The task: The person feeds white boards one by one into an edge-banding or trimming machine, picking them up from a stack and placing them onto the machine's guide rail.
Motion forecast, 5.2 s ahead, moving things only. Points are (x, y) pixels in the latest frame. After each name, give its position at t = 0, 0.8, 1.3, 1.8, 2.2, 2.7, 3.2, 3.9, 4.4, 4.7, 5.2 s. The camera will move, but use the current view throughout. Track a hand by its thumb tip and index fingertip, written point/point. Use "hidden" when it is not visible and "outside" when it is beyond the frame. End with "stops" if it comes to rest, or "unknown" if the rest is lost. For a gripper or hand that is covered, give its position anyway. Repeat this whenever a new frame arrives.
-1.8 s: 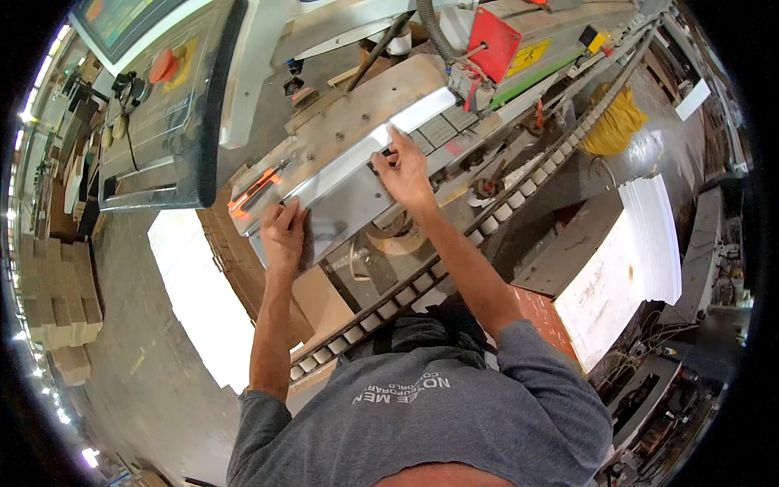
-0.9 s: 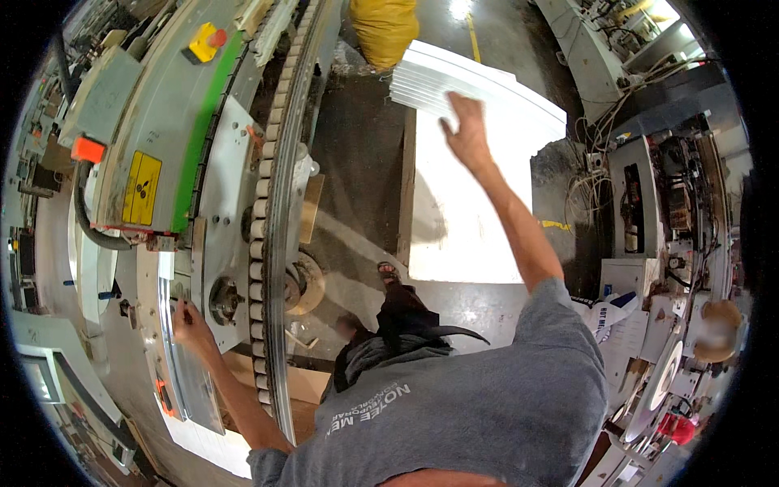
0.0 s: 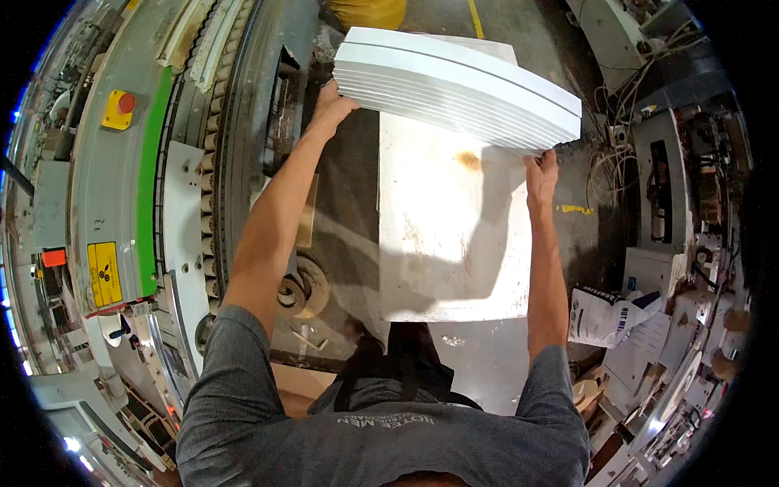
stack of white boards: (453, 102) (451, 126) (444, 145) (426, 156) stops
narrow white board: (460, 75) (454, 106) (447, 126) (446, 132) (245, 357) (189, 396) (179, 387) (165, 342) (159, 308) (152, 304) hidden
narrow white board: hidden hidden hidden hidden hidden hidden hidden hidden (345, 220) (429, 135) (279, 237)
left hand: (359, 103)/(356, 85) (352, 135)/(349, 118) (344, 155)/(336, 134) (313, 227)/(295, 197) (261, 373)/(236, 347) (209, 414)/(192, 409) (209, 426)/(199, 427) (189, 381)/(182, 380) (169, 333)/(163, 331) (174, 341)/(168, 337) (199, 373)/(179, 369)
right hand: (529, 155)/(539, 137) (528, 184)/(530, 179) (549, 207)/(585, 195) (491, 163)/(497, 131) (303, 334)/(274, 316) (209, 405)/(197, 384) (195, 398)/(183, 373) (172, 341)/(159, 317) (254, 281)/(236, 263) (440, 136)/(439, 98) (360, 222)/(337, 190)

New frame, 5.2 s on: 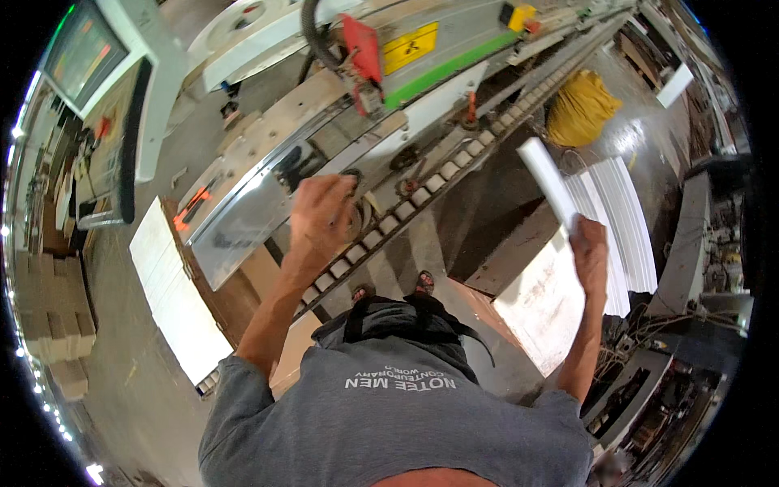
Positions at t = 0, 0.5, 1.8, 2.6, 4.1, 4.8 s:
narrow white board: (562, 205) (276, 218) (259, 169) (325, 121) hidden hidden
narrow white board: hidden hidden hidden (610, 231) (241, 210) (237, 186)
left hand: (351, 202)/(352, 179) (242, 267)/(232, 244) (226, 230)/(219, 222) (299, 147)/(291, 139) (227, 255)/(217, 241) (216, 240)/(206, 233)
right hand: (572, 238)/(580, 214) (285, 236)/(264, 219) (271, 193)/(281, 161) (488, 198)/(494, 177) (278, 226)/(273, 197) (260, 210)/(270, 180)

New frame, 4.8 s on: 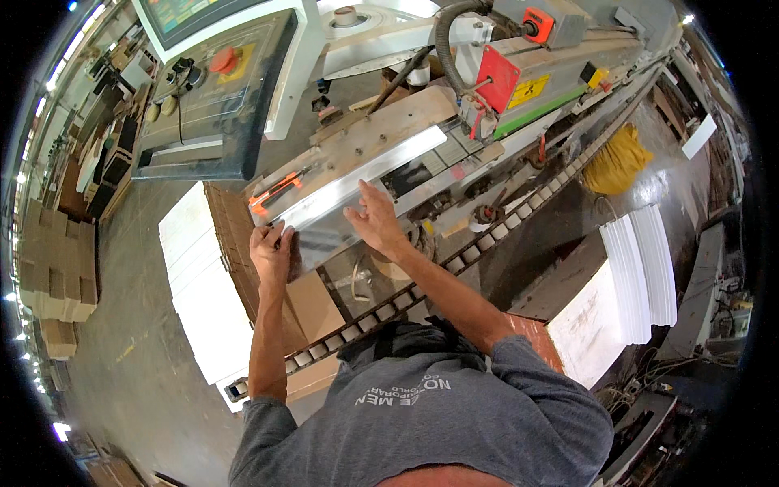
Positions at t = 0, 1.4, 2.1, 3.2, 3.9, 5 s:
narrow white board: (358, 178) (454, 134) hidden hidden hidden hidden
narrow white board: hidden (650, 266) (638, 276) (364, 198) (350, 184) (445, 137)
left hand: (290, 232)/(281, 223) (388, 158)/(382, 150) (403, 173)/(402, 165) (294, 251)/(288, 237) (282, 240)/(273, 229) (389, 162)/(379, 152)
right hand: (347, 211)/(361, 183) (553, 213)/(560, 195) (627, 288)/(635, 276) (364, 222)/(366, 200) (341, 210)/(358, 183) (537, 216)/(543, 195)

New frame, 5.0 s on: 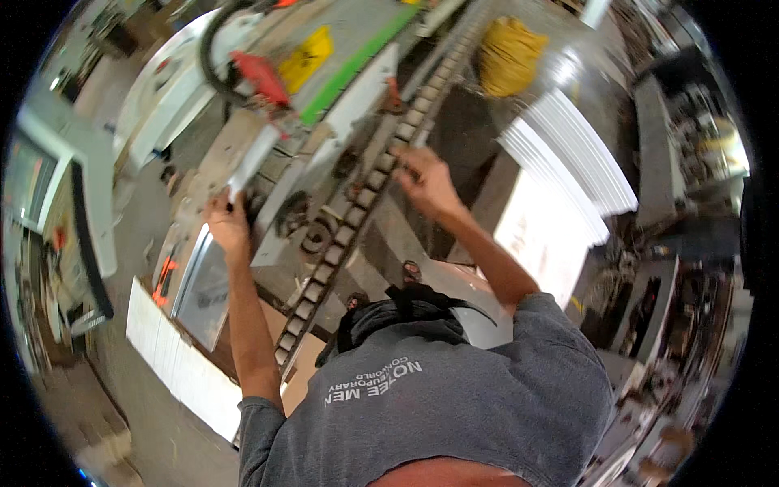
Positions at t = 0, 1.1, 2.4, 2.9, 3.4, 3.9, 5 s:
narrow white board: (565, 174) (442, 189) (212, 242) (225, 211) (254, 170) (261, 145) hidden
narrow white board: hidden hidden hidden hidden (555, 179) (563, 171) (229, 307)
left hand: (240, 195)/(230, 190) (318, 241)/(311, 215) (193, 313)/(183, 308) (205, 282)/(196, 278) (235, 219)/(224, 215) (265, 194)/(261, 183) (244, 312)/(230, 291)
right hand: (402, 175)/(399, 149) (472, 212)/(468, 187) (224, 256)/(224, 228) (233, 221)/(242, 187) (322, 187)/(315, 163) (547, 176)/(556, 156) (285, 264)/(255, 254)

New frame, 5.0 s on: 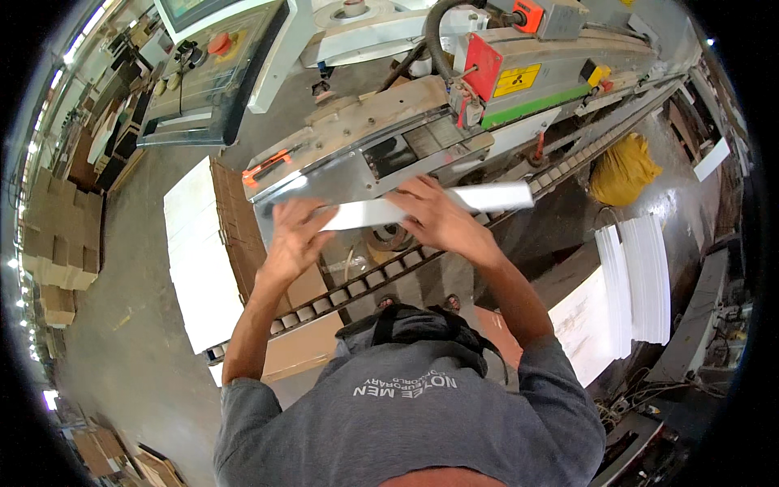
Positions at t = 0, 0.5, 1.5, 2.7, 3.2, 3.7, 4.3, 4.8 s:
narrow white board: (414, 206) (327, 171) (383, 131) hidden hidden hidden hidden hidden
narrow white board: hidden hidden (619, 272) (621, 263) (303, 222) (274, 196) (309, 162) (363, 134)
left hand: (336, 239)/(338, 212) (281, 214)/(276, 202) (323, 181)/(317, 173) (399, 212)/(397, 198) (326, 252)/(318, 240) (267, 246)/(258, 238) (272, 213)/(266, 204) (317, 188)/(311, 178)
right hand: (407, 219)/(391, 194) (344, 195)/(351, 172) (387, 156)/(403, 133) (618, 266)/(626, 251) (396, 190)/(381, 169) (334, 181)/(324, 165) (345, 180)/(352, 161) (389, 156)/(397, 138)

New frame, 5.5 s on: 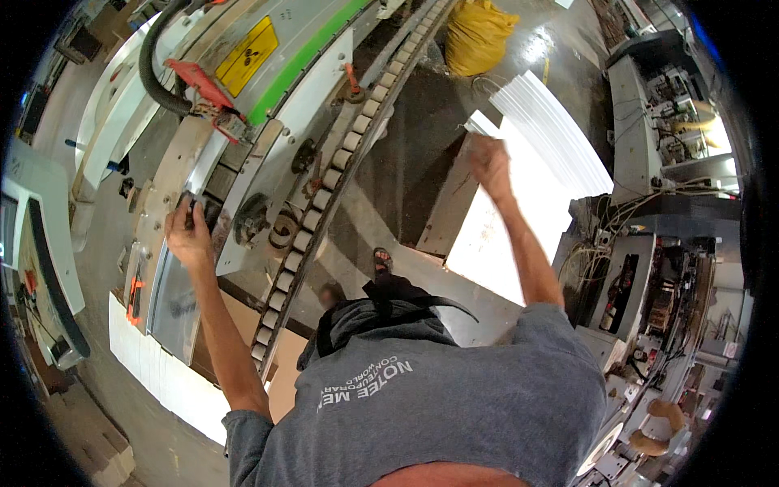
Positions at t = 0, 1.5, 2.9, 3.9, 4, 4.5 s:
narrow white board: (523, 156) (166, 302) (184, 220) (213, 150) (213, 150) hidden
narrow white board: hidden (518, 175) (518, 175) (517, 162) (511, 161) (412, 201)
left hand: (199, 205)/(189, 198) (184, 351)/(169, 344) (174, 295)/(167, 293) (221, 218)/(214, 208) (228, 224)/(222, 212) (290, 253)/(279, 233)
right hand: (468, 157)/(472, 136) (200, 305)/(187, 281) (198, 223)/(209, 189) (515, 175)/(521, 156) (518, 177)/(522, 161) (445, 208)/(432, 181)

